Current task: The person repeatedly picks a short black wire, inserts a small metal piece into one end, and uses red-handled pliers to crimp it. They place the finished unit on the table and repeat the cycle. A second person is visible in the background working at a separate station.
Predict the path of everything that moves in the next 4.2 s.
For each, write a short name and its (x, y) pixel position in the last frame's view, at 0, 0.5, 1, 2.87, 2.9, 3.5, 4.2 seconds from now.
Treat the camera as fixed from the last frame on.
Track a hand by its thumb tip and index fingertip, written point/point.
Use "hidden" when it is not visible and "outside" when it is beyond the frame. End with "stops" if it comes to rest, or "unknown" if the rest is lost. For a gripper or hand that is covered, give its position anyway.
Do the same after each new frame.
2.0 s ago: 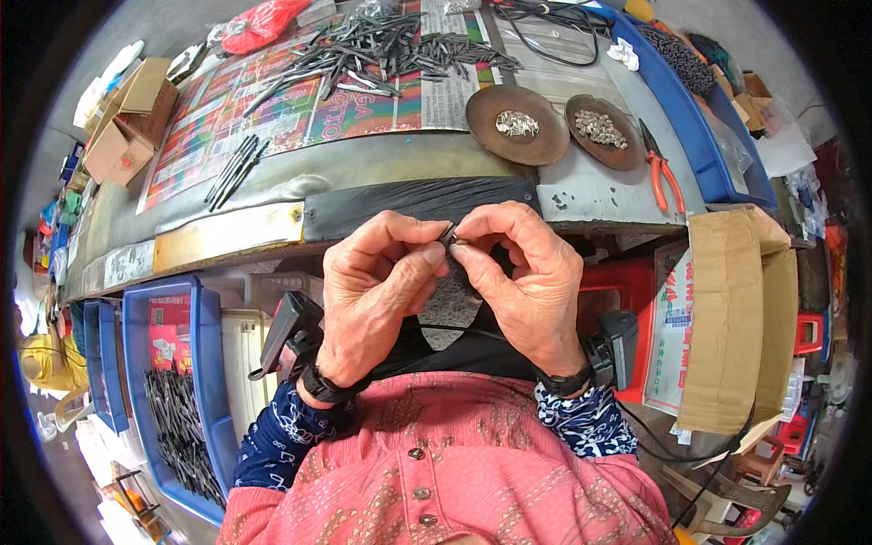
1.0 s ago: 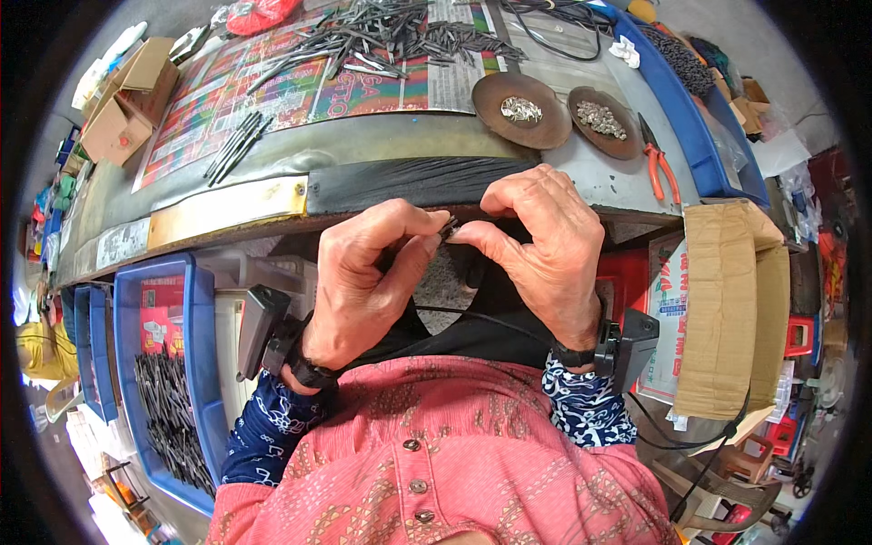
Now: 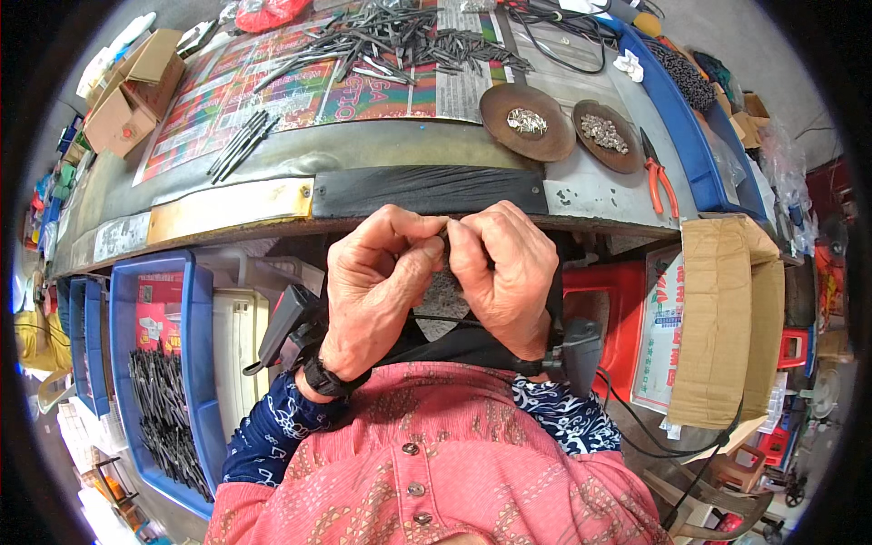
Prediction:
long black stick: (443, 232) (444, 233) (439, 226) (380, 181) (380, 179) (411, 196) (438, 232)
short black piece: hidden hidden hidden hidden hidden (426, 196) (456, 215)
small silver metal piece: (452, 230) (452, 234) (445, 228) (388, 179) (388, 177) (412, 197) (446, 226)
left hand: (436, 245)/(441, 230) (435, 249)/(441, 232) (425, 246)/(431, 230) (375, 189)/(379, 184) (374, 188)/(378, 181) (414, 207)/(414, 195) (429, 240)/(427, 237)
right hand: (447, 230)/(465, 233) (487, 188)/(505, 155) (428, 237)/(460, 184) (453, 79)/(457, 76) (452, 82)/(456, 78) (437, 219)/(434, 201) (477, 194)/(468, 192)

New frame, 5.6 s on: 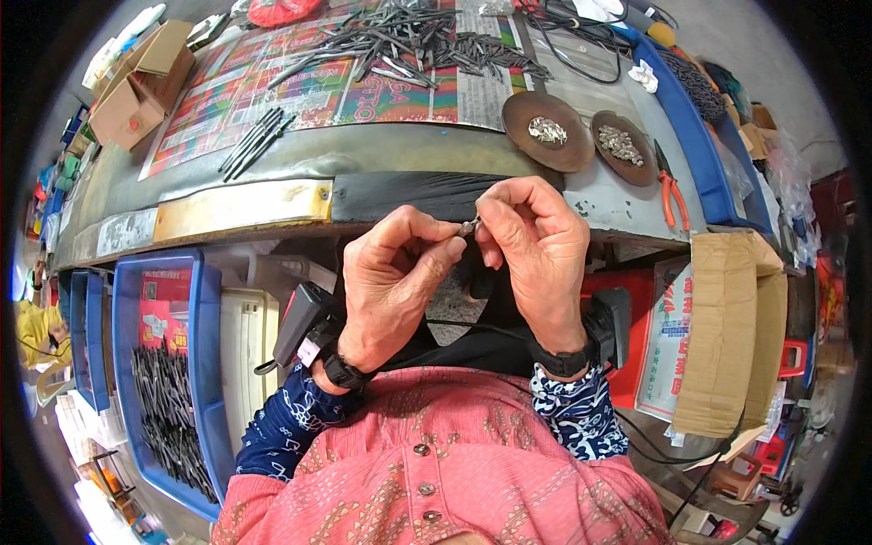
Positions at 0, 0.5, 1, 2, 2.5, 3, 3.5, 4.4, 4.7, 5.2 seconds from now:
red-handled pliers: (665, 178) (665, 178) (662, 179) (624, 168) (533, 179) (673, 177) (662, 181) (667, 174) stops
long black stick: (461, 232) (451, 213) (459, 181) (467, 184) (469, 185) (460, 193) (461, 210) hidden hidden (469, 226)
short black piece: (476, 223) (472, 191) (476, 161) (485, 169) (488, 173) (480, 174) (486, 191) (477, 180) (495, 187) (496, 207)
left hand: (457, 246)/(449, 242) (445, 220)/(447, 210) (452, 189)/(457, 177) (462, 192)/(459, 182) (466, 190)/(460, 178) (457, 202)/(458, 186) (456, 218)/(463, 200) (439, 207)/(453, 194) (467, 190)/(477, 182) (458, 236)/(464, 222)
right hand: (484, 201)/(480, 195) (643, 196)/(649, 194) (654, 195)/(676, 182) (580, 191)/(593, 164) (533, 212)/(544, 189) (659, 187)/(670, 199) (654, 190)/(668, 195) (624, 175)/(634, 170) (631, 174)/(638, 169) (465, 238)/(492, 229)

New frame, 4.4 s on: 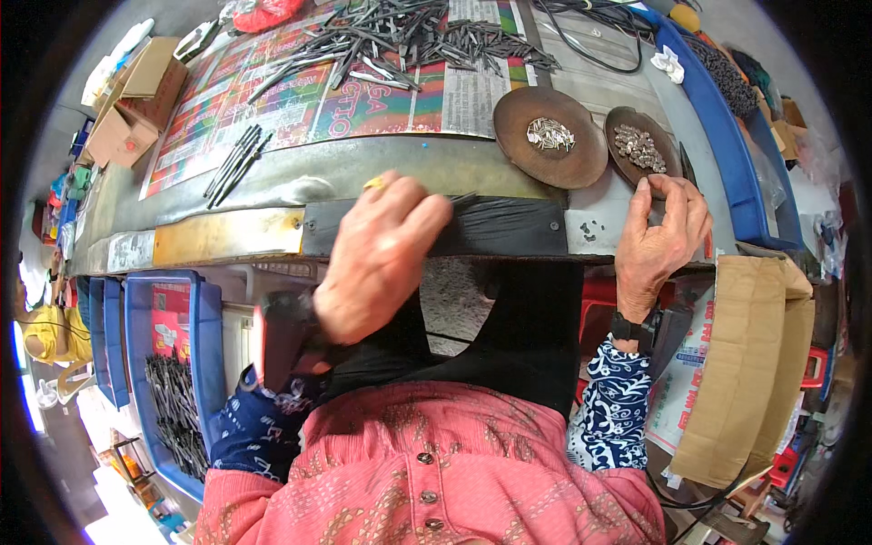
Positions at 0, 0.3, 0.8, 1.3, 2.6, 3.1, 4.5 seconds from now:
long black stick: hidden hidden (441, 265) (424, 258) (260, 151) hidden hidden
short black piece: (463, 199) (482, 208) (473, 242) (450, 241) (271, 144) hidden hidden
left hand: (421, 231)/(435, 217) (451, 212)/(460, 204) (432, 273)/(436, 259) (408, 281)/(411, 267) (256, 156)/(256, 153) (320, 119)/(314, 111) (436, 239)/(441, 219)
right hand: (643, 184)/(655, 179) (650, 186)/(659, 181) (435, 280)/(468, 269) (414, 264)/(447, 274) (531, 176)/(555, 145) (551, 180)/(555, 173) (518, 220)/(525, 207)

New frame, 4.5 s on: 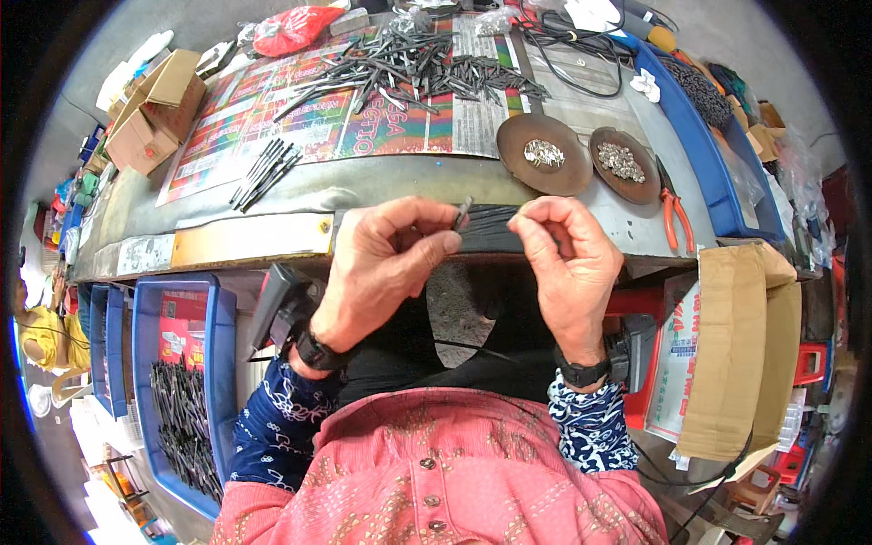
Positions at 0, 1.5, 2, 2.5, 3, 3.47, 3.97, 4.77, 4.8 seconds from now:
long black stick: (462, 215) (466, 257) (466, 272) (482, 250) hidden hidden hidden (447, 237) (447, 236)
small silver metal piece: (510, 223) (474, 257) (474, 264) hidden hidden hidden hidden hidden hidden
left hand: (453, 239)/(456, 223) (457, 286)/(455, 265) (457, 294)/(458, 272) (453, 262)/(473, 240) (417, 231)/(432, 211) (413, 224)/(420, 210) (414, 227)/(416, 211) (445, 252)/(443, 229) (446, 253)/(444, 230)
right hand: (520, 222)/(525, 210) (479, 259)/(485, 252) (473, 266)/(472, 251) (487, 254)/(488, 243) (540, 146)/(546, 144) (487, 97)/(489, 94) (480, 97)/(482, 94) (464, 258)/(468, 239) (462, 258)/(468, 240)

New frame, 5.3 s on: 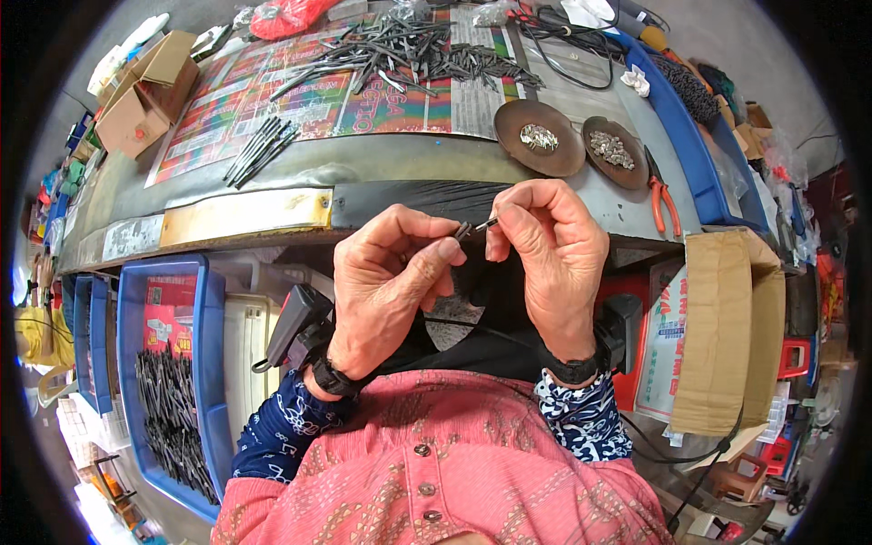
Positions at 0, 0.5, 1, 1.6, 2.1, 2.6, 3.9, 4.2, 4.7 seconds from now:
red-handled pliers: (657, 187) (657, 187) (657, 187) (657, 187) (657, 187) (656, 186) (545, 149) (598, 140) (617, 164)
long black stick: (461, 232) (452, 242) (453, 247) (455, 251) (452, 226) (454, 189) (462, 178) stops
short black piece: (485, 225) (473, 234) (467, 238) (464, 241) (468, 210) (465, 175) (476, 166) stops
left hand: (450, 244)/(450, 230) (446, 249)/(438, 256) (450, 257)/(437, 260) (453, 262)/(438, 266) (450, 236)/(444, 236) (451, 197)/(449, 192) (460, 186)/(449, 187) stops
right hand: (505, 206)/(502, 203) (489, 216)/(488, 209) (478, 218)/(479, 217) (471, 227)/(476, 223) (545, 209)/(552, 187) (648, 200)/(672, 187) (535, 186)/(535, 170) (554, 178)/(568, 154) (612, 190)/(622, 194)

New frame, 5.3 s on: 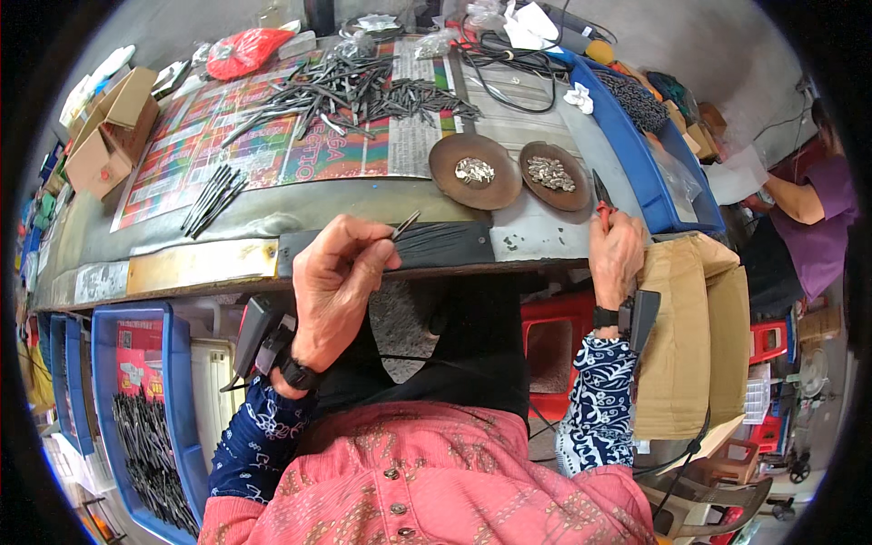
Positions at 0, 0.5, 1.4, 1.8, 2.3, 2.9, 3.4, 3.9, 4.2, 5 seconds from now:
long black stick: (394, 237) (404, 253) (397, 255) (402, 261) (406, 271) (403, 285) (399, 289) (391, 277) (389, 277) (388, 284)
short black piece: (407, 223) (420, 235) (412, 237) (418, 241) (421, 247) (420, 259) (419, 271) (402, 268) (405, 251) (403, 258)
left hand: (388, 246)/(389, 235) (399, 261)/(405, 243) (394, 264)/(398, 247) (400, 270)/(402, 256) (399, 280)/(403, 266) (396, 296)/(400, 283) (382, 291)/(388, 286) (372, 280)/(379, 276) (379, 288)/(386, 271) (379, 293)/(383, 281)
right hand: (596, 218)/(609, 223) (591, 211)/(605, 209) (533, 205)/(553, 183) (542, 198)/(552, 194) (434, 282)/(435, 269) (408, 291)/(418, 279) (413, 289)/(445, 265) (406, 279)/(423, 261) (405, 284)/(408, 265) (378, 300)/(403, 229)

